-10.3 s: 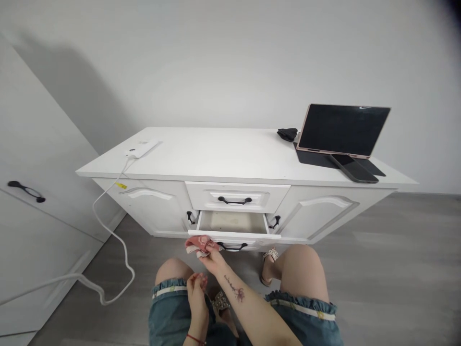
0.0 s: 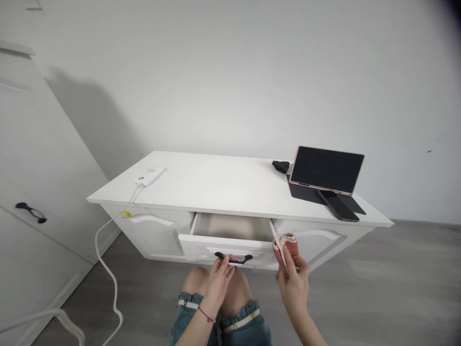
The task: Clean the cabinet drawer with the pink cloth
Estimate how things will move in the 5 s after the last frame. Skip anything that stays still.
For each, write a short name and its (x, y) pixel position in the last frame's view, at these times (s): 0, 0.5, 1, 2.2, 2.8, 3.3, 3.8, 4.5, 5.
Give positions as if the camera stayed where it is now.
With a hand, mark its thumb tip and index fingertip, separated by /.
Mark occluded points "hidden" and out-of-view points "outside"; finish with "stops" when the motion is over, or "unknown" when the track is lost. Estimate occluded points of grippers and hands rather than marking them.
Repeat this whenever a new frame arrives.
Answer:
pink patterned cloth: (287, 250) (193, 239) (233, 252) hidden (298, 253) (294, 285) (265, 292) (288, 287) (300, 292)
white drawer with black handle: hidden hidden hidden hidden (249, 245) (249, 245) (249, 245) (249, 245) (236, 242)
white drawer with black handle: (233, 247) (234, 245) (235, 242) (236, 241) (234, 239) (232, 228) stops
right hand: (283, 266)/(282, 250) (205, 257)/(192, 240) (232, 262)/(222, 253) unknown

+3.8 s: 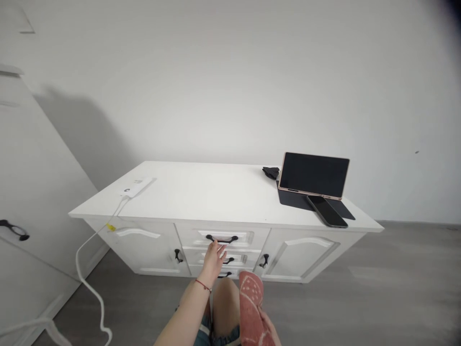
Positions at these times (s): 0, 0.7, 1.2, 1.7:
pink patterned cloth: (252, 309) (276, 303) (289, 308) hidden
left hand: (217, 241)/(217, 243) (207, 285)/(206, 283) (216, 259)/(215, 257) (217, 275)/(214, 277)
right hand: (254, 313)/(250, 311) (278, 302)/(275, 299) (291, 307)/(287, 304) unknown

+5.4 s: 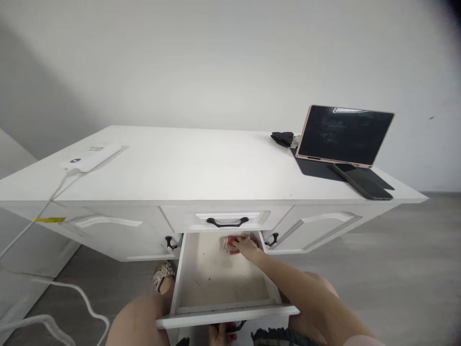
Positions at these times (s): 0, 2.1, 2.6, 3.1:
pink patterned cloth: (233, 244) (239, 276) (213, 278) (185, 281)
white drawer with black handle: (227, 298) (225, 265) stops
left hand: (185, 265)/(190, 264) (208, 286)/(218, 285) (212, 285)/(219, 281) (180, 304)/(184, 301)
right hand: (235, 250)/(233, 245) (252, 285)/(243, 272) unknown

